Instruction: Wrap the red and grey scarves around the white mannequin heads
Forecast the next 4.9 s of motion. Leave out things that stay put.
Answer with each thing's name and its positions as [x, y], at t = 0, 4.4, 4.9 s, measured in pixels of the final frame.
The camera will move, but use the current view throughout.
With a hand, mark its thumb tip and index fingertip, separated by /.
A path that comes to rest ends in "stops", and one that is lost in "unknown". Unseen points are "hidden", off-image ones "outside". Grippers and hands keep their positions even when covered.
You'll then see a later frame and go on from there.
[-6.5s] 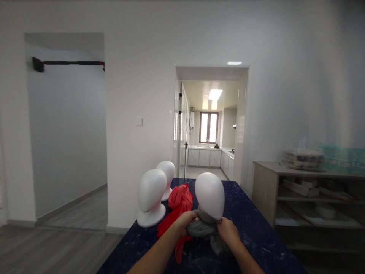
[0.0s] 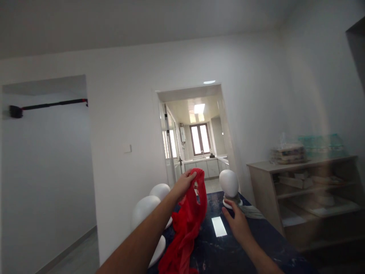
coral-red scarf: [191, 213] outside outside
left hand: [201, 172]/[202, 173] outside outside
right hand: [223, 209]/[223, 202] [292, 250]/outside [269, 251]/outside

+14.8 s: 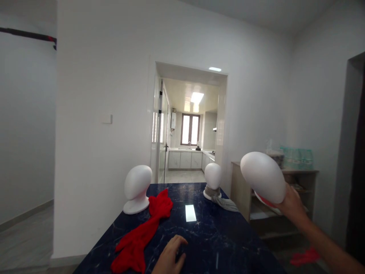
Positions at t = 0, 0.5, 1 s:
white mannequin head: [263, 180] [226, 197] [224, 196]
coral-red scarf: [268, 202] [224, 216] [227, 215]
right hand: [268, 196]/[275, 182] [223, 210]/[227, 202] [229, 220]/[234, 213]

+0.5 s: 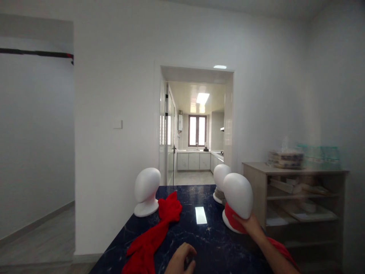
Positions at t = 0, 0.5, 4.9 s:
white mannequin head: [147, 190] [147, 190] [166, 193]
bright red scarf: [156, 232] [156, 232] [206, 240]
left hand: [190, 267]/[195, 258] [191, 272]/[196, 261] [175, 207]/[166, 204]
right hand: [235, 214]/[238, 205] [242, 225]/[247, 218] [198, 237]/[194, 234]

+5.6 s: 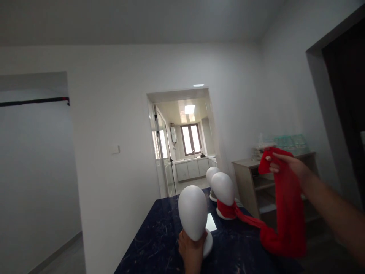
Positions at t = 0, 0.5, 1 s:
white mannequin head: [193, 218] [191, 217] [187, 211]
bright red scarf: [288, 202] [308, 201] [236, 224]
left hand: [203, 231]/[189, 227] [198, 238]/[182, 229] [199, 250]/[207, 217]
right hand: [272, 153]/[264, 150] [277, 169]/[265, 169] [231, 215]/[218, 220]

